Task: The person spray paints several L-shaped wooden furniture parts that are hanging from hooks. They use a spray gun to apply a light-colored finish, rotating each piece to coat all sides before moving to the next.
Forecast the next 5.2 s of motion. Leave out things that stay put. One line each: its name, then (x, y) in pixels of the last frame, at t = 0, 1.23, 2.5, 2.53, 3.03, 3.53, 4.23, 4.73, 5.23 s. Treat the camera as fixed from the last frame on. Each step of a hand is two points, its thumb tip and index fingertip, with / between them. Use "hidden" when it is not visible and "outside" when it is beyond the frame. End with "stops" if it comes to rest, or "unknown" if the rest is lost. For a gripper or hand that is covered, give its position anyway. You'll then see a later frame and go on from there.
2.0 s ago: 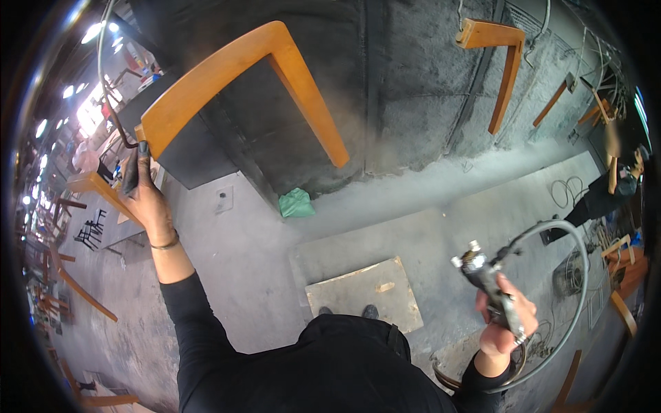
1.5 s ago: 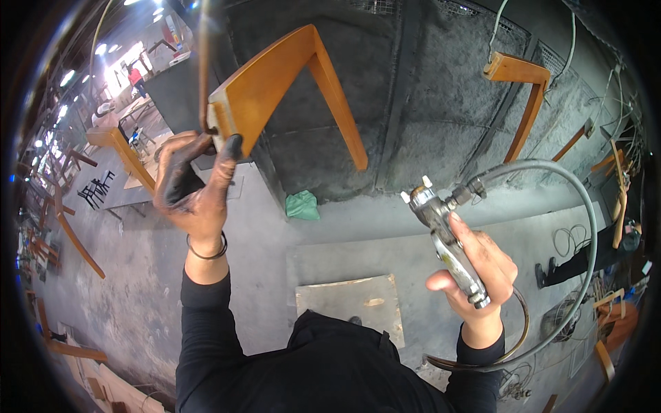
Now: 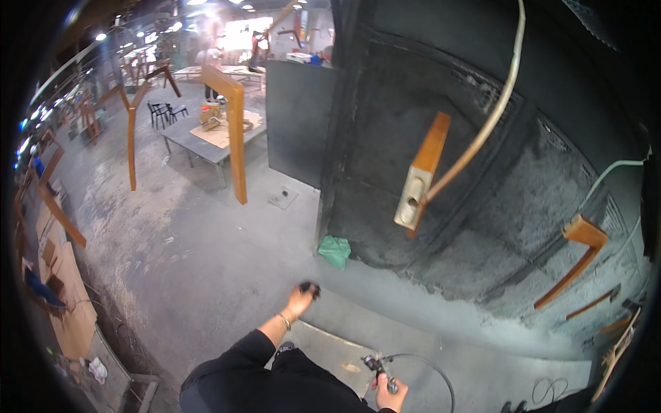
metal spray gun with hose: (379, 370) (359, 368) (361, 372) (361, 372) (359, 366) stops
left hand: (314, 287)/(317, 292) (316, 306)/(316, 313) (320, 320)/(325, 314) (320, 319)/(324, 314) (315, 314)/(321, 310) (317, 309)/(323, 307) (320, 311)/(325, 310) stops
right hand: (380, 377)/(376, 382) (361, 375)/(357, 375) (359, 379)/(359, 374) (359, 379)/(359, 374) (357, 374)/(357, 370) stops

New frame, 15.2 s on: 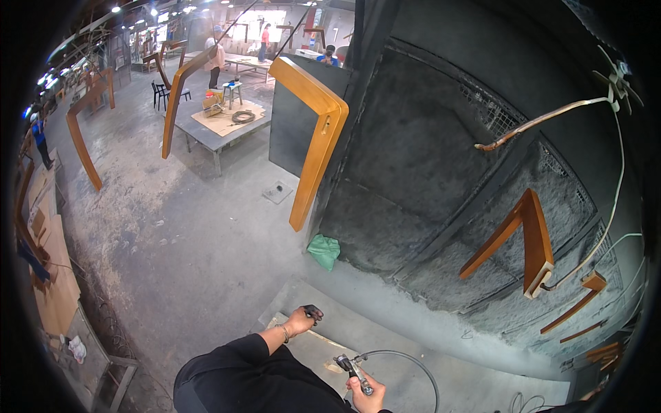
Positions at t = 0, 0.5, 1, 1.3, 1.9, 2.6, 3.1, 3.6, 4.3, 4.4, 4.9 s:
metal spray gun with hose: (352, 371) (351, 369) (351, 367) (350, 366) (350, 369) (348, 370) (348, 372) (344, 366) (337, 351) (337, 349) (324, 343)
left hand: (313, 318)/(321, 316) (312, 317)/(319, 316) (313, 315)/(320, 314) (311, 316)/(319, 314) (312, 317)/(319, 316) (311, 316)/(319, 316) (312, 319)/(320, 317) (307, 317)/(315, 313) (288, 308)/(297, 305) (289, 306)/(297, 302) (284, 306)/(286, 304)
right hand: (352, 377)/(350, 377) (351, 375)/(350, 372) (350, 374)/(351, 367) (350, 373)/(349, 367) (351, 375)/(348, 374) (347, 377)/(346, 372) (347, 379)/(346, 375) (346, 371)/(342, 373) (342, 356)/(337, 363) (341, 355)/(337, 361) (332, 351)/(328, 359)

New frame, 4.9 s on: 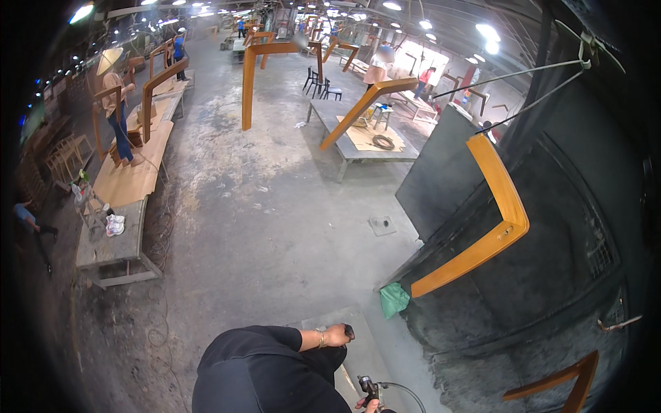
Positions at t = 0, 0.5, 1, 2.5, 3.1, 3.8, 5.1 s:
metal spray gun with hose: (369, 390) (364, 380) (360, 380) (341, 389) (340, 389) (334, 399) (328, 408)
left hand: (349, 338)/(351, 337) (338, 328)/(342, 327) (335, 324)/(338, 325) (331, 321)/(337, 322) (330, 321)/(334, 323) (333, 330)/(337, 332) unknown
right hand: (370, 401)/(361, 404) (366, 389)/(358, 393) (360, 388)/(353, 392) (347, 382)/(343, 378) (334, 387)/(344, 381) (337, 391)/(333, 392) (326, 400)/(326, 403)

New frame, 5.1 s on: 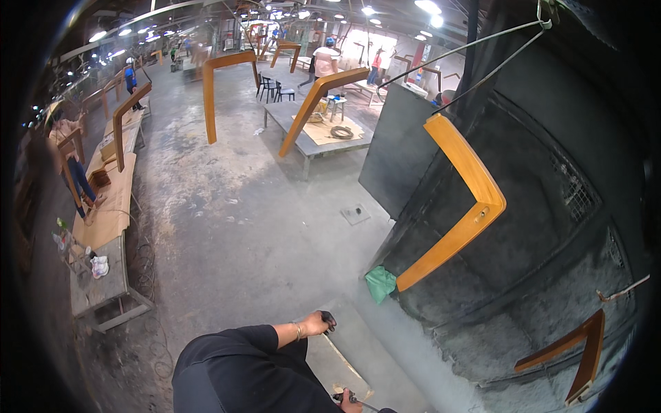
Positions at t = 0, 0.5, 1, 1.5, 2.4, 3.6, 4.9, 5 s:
metal spray gun with hose: (343, 398) (353, 391) (365, 395) (356, 402) (370, 392) (365, 411) outside (428, 411)
L-shaped wooden furniture part: (490, 205) (490, 205) (490, 205) (490, 205) (490, 205) (490, 205) (456, 194) (463, 193)
right hand: (339, 390)/(340, 393) (355, 389)/(358, 385) (377, 388)/(362, 388) (368, 396)/(353, 399) (373, 385)/(364, 391) (372, 404)/(366, 406) (404, 412)/(404, 411) (424, 411)/(423, 409)

